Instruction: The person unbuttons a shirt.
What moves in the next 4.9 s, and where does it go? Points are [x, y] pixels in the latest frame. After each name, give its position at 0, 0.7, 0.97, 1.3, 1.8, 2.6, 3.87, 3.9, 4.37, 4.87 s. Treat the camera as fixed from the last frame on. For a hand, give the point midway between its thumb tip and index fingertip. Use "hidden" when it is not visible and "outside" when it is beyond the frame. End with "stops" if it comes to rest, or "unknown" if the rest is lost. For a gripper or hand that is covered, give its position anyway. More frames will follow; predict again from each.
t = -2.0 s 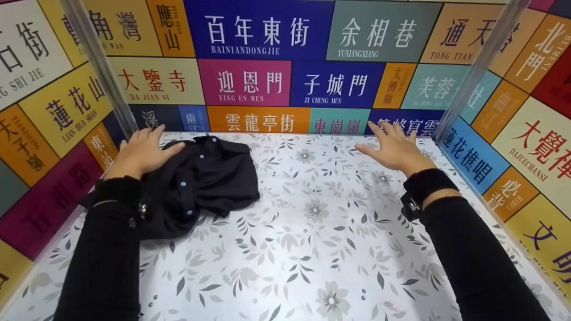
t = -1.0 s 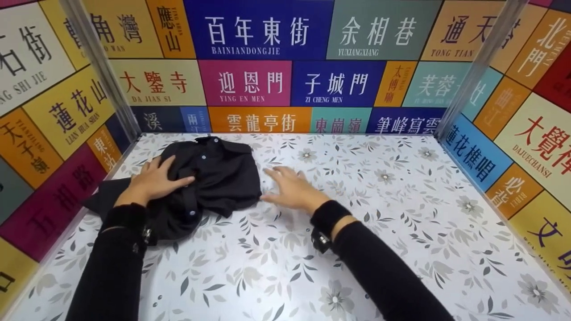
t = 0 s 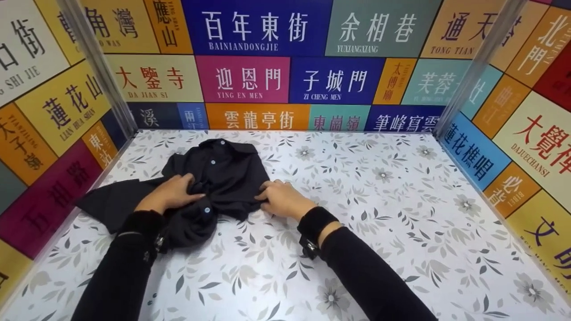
black button-up shirt: [211, 188] [230, 193] [239, 196] [253, 198] [278, 201] [290, 206] [298, 191] [298, 190] [289, 214] [292, 210]
left hand: [207, 188] [231, 192] [240, 192] [254, 195] [281, 200] [270, 168] [247, 153] [247, 152] [237, 181] [258, 169]
right hand: [265, 199] [285, 203] [294, 205] [310, 207] [338, 211] [359, 181] unknown

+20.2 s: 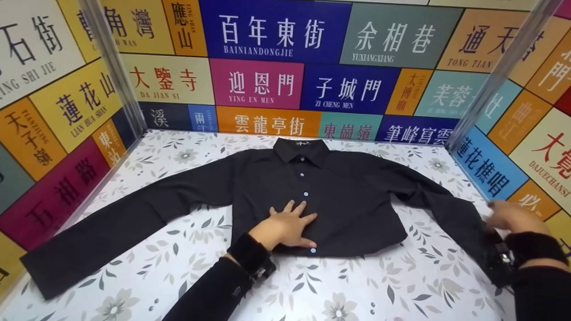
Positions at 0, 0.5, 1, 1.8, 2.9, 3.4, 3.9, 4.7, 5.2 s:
black button-up shirt: hidden hidden [310, 200] [305, 202] [302, 189] [303, 190] [303, 190] [301, 198] [300, 227]

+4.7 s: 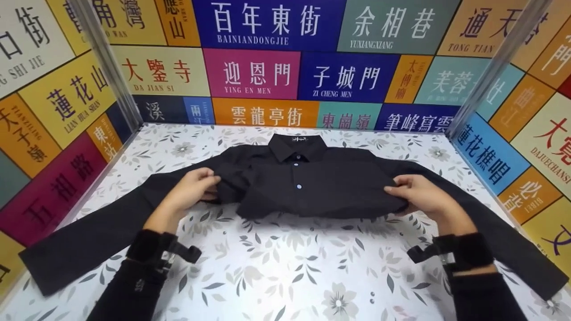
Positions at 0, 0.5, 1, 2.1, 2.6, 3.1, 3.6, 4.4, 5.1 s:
black button-up shirt: [300, 189] [299, 219] [301, 221] [300, 217] [299, 217] [299, 217] [299, 217] [298, 210] [298, 217]
left hand: [224, 179] [214, 259] [239, 174] [259, 160] [250, 156] [253, 159] [254, 149] [300, 139] [307, 136]
right hand: [390, 187] [403, 260] unknown

